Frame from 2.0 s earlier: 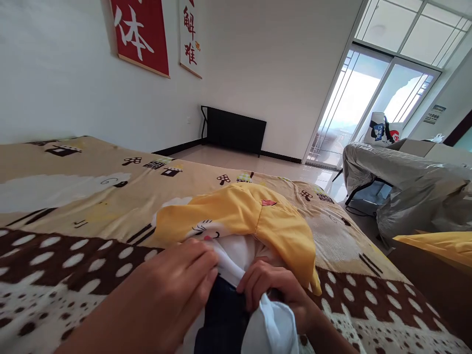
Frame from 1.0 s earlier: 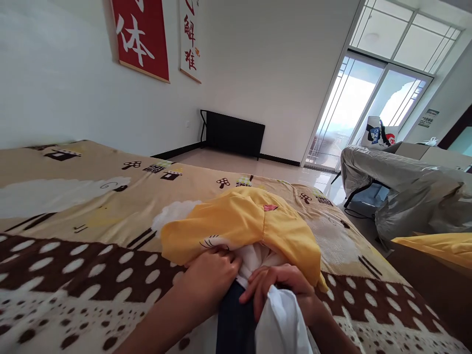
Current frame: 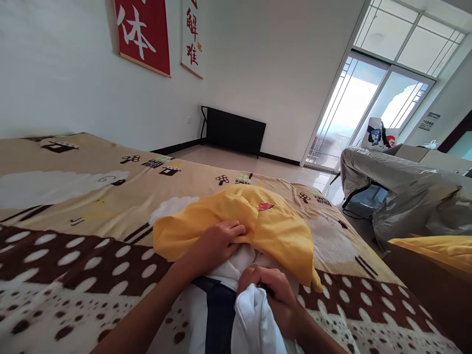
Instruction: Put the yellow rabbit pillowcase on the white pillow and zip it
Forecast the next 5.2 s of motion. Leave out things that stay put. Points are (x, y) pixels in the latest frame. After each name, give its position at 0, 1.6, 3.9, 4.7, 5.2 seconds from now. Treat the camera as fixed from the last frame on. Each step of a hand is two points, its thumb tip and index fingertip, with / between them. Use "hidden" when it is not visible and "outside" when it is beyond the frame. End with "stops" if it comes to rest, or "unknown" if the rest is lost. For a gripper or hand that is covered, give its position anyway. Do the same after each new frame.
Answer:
yellow rabbit pillowcase: (247, 216) (239, 206) (181, 173) (203, 207) (205, 200)
white pillow: (236, 280) (245, 264) (212, 242) (219, 242) (239, 243)
left hand: (239, 240)/(245, 240) (230, 236)/(238, 235) (170, 217)/(174, 211) (264, 255)/(268, 251) (252, 247)/(264, 238)
right hand: (249, 296)/(247, 306) (272, 284)/(276, 255) (257, 229)/(274, 207) unknown

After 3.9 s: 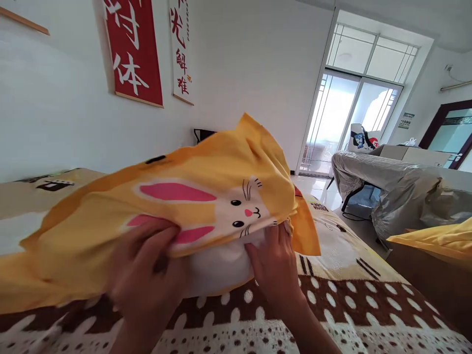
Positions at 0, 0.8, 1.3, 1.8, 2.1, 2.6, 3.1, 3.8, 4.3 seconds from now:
yellow rabbit pillowcase: (181, 202) (202, 229) (203, 223) (205, 223) (205, 207) (205, 202) (205, 202) (224, 199) (250, 218)
white pillow: (212, 261) (220, 261) (238, 260) (254, 259) (246, 243) (237, 254) (237, 253) (246, 244) (254, 224)
left hand: (173, 242)/(177, 236) (263, 268)/(267, 264) (250, 261)/(260, 251) (253, 252)/(258, 247) (227, 231)/(230, 227) (208, 235)/(213, 233) (208, 235)/(218, 232) (237, 238)/(237, 216) (214, 238)/(210, 246)

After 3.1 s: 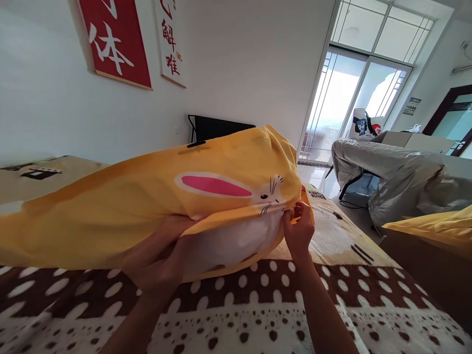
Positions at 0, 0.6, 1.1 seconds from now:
yellow rabbit pillowcase: (188, 189) (213, 185) (241, 206)
white pillow: (225, 242) (236, 233) (245, 212)
left hand: (189, 225)/(199, 222) (228, 226)/(227, 204) (203, 226)/(200, 234)
right hand: (289, 210)/(294, 203) (283, 214)/(278, 212) (323, 206)/(322, 204)

